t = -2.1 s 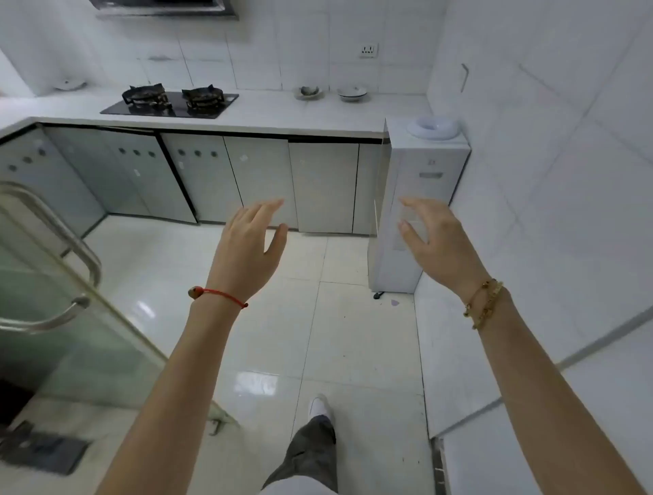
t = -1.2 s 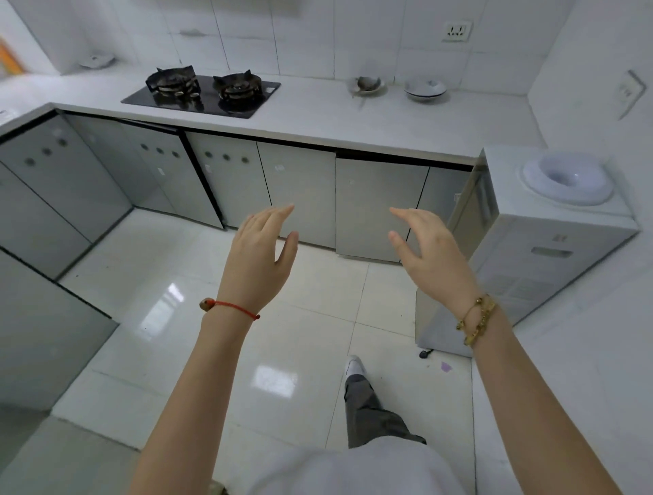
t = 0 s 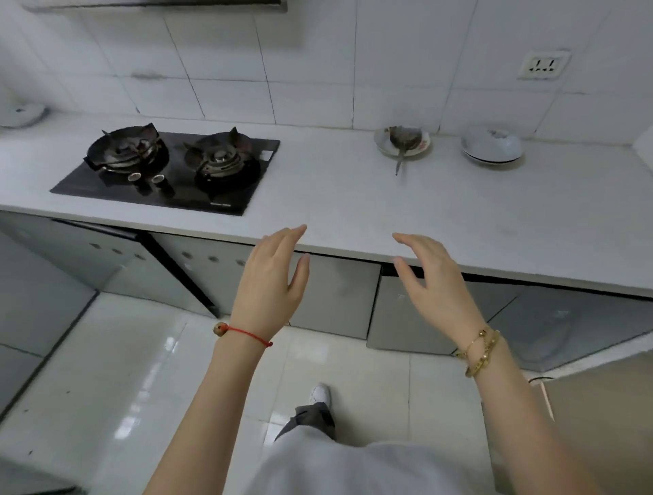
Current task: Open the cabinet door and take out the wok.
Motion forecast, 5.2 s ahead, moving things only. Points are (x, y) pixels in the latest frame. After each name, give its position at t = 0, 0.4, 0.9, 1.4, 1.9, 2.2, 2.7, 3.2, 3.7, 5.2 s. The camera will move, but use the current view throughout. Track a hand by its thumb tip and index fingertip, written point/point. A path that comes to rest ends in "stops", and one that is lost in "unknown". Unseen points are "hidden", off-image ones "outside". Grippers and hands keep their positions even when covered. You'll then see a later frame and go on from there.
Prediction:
gray cabinet door with black trim: (413, 314) (413, 314) (413, 314) (413, 314) (413, 314) (413, 314) (413, 314) (413, 314) (434, 313) (447, 351)
left hand: (302, 257)/(301, 229) (291, 206)/(297, 187) (308, 204)/(315, 187) (323, 220)/(335, 206) (330, 256)/(340, 243) (342, 287)/(350, 274) (363, 306)/(369, 293) (373, 303)/(377, 287) (375, 302)/(379, 288) (405, 373)/(404, 372)
right hand: (398, 258)/(394, 236) (372, 219)/(376, 203) (378, 225)/(382, 211) (394, 244)/(401, 234) (389, 274)/(396, 267) (390, 299)/(395, 292) (384, 310)/(390, 301) (390, 287)/(391, 283) (388, 278)/(381, 282) (416, 358)/(434, 364)

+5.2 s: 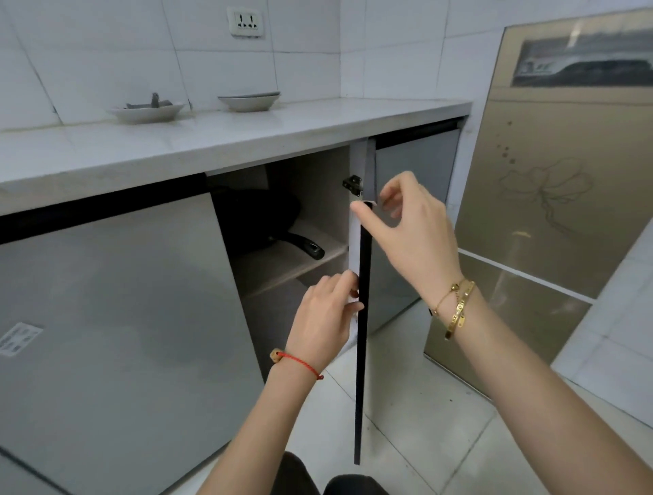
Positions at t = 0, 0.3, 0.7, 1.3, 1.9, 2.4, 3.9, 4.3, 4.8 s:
gray cabinet door with black trim: (364, 296) (380, 287) (394, 280) (410, 275) (421, 270) (430, 265) (423, 269) (443, 255) (443, 255)
left hand: (356, 303)/(354, 297) (386, 303)/(380, 293) (429, 301)/(425, 257) (481, 292)/(476, 245) (516, 282)/(511, 235) (520, 272)/(520, 225) (488, 258)/(484, 220) (381, 251)/(373, 231) (288, 248)/(276, 238)
right hand: (356, 201)/(381, 199) (395, 204)/(404, 187) (449, 203)/(451, 188) (513, 195)/(507, 180) (559, 184)/(552, 165) (580, 171)/(574, 150) (566, 169)/(559, 151) (428, 193)/(420, 183) (325, 216)/(322, 210)

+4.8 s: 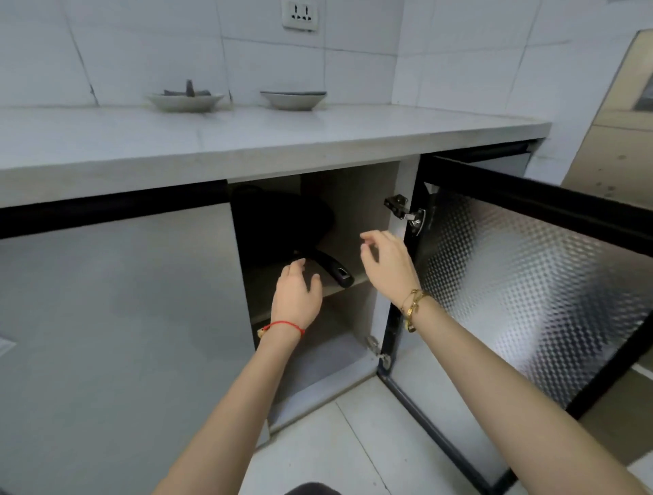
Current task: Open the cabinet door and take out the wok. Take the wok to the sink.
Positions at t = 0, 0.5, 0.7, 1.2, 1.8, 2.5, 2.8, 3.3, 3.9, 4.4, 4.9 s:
black wok with long handle: (278, 225) (278, 225) (278, 225) (271, 225) (298, 229) (353, 229) (392, 204) (489, 6) hidden hidden hidden
left hand: (316, 274)/(304, 259) (307, 261)/(309, 269) (311, 257)/(319, 262) (320, 257)/(322, 260) (344, 282)/(348, 287) (417, 333)/(431, 344) (507, 371)/(520, 383) unknown
right hand: (365, 243)/(362, 234) (319, 257)/(331, 259) (314, 263)/(321, 273) (317, 272)/(321, 274) (338, 292)/(340, 300) (412, 349)/(414, 359) (487, 402)/(491, 416) unknown

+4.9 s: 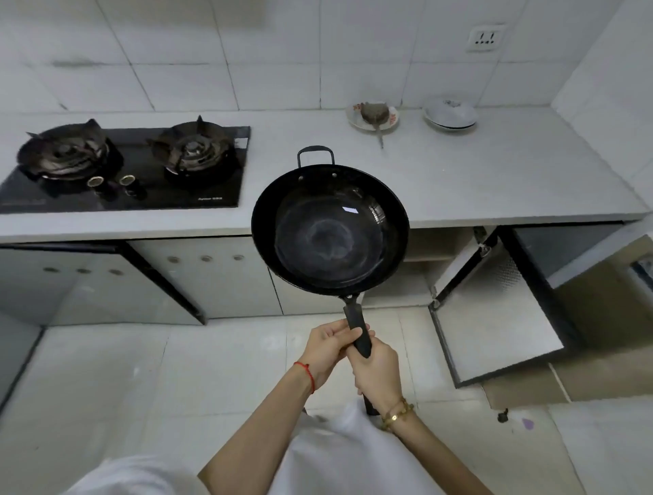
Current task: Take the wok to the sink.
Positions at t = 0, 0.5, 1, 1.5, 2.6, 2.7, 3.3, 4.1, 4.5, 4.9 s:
black wok with long handle: (330, 231) (246, 266) (101, 310) outside outside outside outside outside outside outside
left hand: (360, 333)/(367, 328) (326, 349)/(330, 339) (214, 357)/(220, 347) (42, 359)/(50, 347) outside outside outside outside outside outside
right hand: (352, 345)/(352, 355) (320, 361)/(325, 371) (209, 372)/(217, 379) (32, 372)/(44, 378) outside outside outside outside outside outside

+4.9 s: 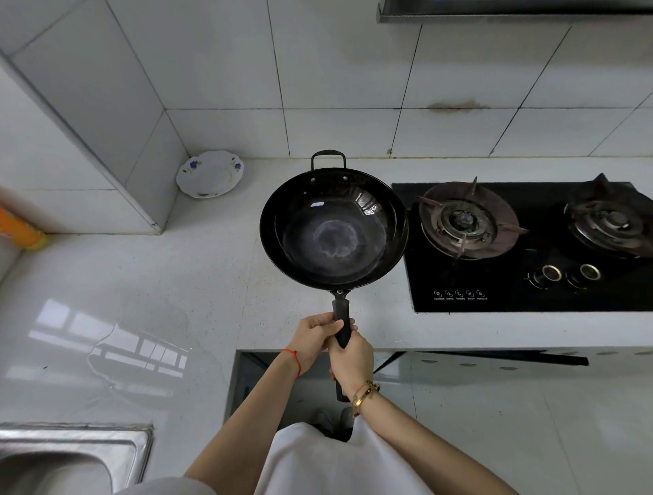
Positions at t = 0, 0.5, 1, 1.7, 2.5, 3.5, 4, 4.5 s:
black wok with long handle: (334, 230) (336, 231) (336, 231) (336, 231) (335, 230) (334, 228) (309, 224) (241, 277)
left hand: (341, 327)/(350, 321) (333, 322)/(329, 312) (311, 337)/(306, 315) (311, 341)/(305, 323) (341, 310)/(340, 320) (349, 308)/(341, 328) (339, 308)/(334, 330) (311, 352)/(318, 379)
right hand: (331, 331)/(336, 330) (343, 330)/(352, 334) (381, 336)/(386, 319) (388, 332)/(392, 316) (341, 328)/(351, 322) (336, 332)/(339, 333) (327, 335)/(332, 333) (310, 389)/(307, 376)

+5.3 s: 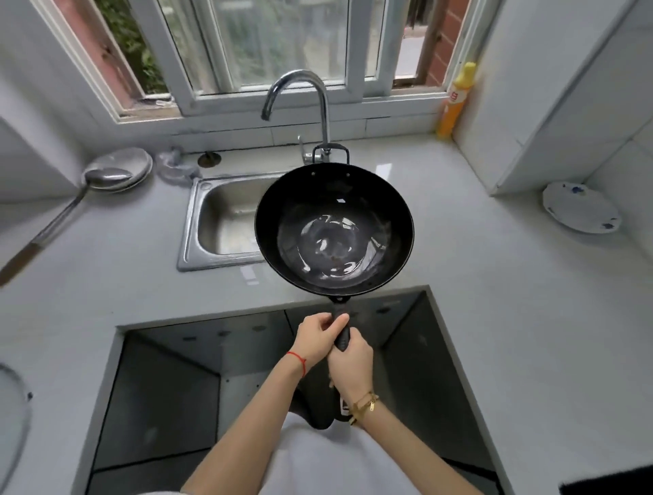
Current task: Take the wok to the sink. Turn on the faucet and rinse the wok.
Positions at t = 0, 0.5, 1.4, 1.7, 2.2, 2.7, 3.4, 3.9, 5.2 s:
black wok with long handle: (334, 230) (263, 211) (246, 183) (250, 185) (252, 190) (253, 190) (256, 189) (255, 188) (249, 187)
chrome faucet lever: (302, 150) (302, 150) (302, 150) (302, 150) (302, 150) (302, 150) (302, 145) (296, 143) (291, 142)
left hand: (347, 315)/(342, 335) (286, 288)/(291, 299) (266, 254)/(267, 263) (268, 256)/(270, 266) (269, 261)/(271, 271) (268, 262)/(273, 274) (268, 264)/(271, 273) (268, 261)/(271, 269) (271, 263)/(267, 273)
right hand: (334, 339)/(333, 346) (276, 306)/(274, 309) (253, 270)/(254, 272) (256, 272)/(259, 274) (254, 278)/(264, 279) (299, 215)/(297, 221) (302, 150)/(305, 141) (298, 151)/(298, 140) (254, 274)/(264, 273)

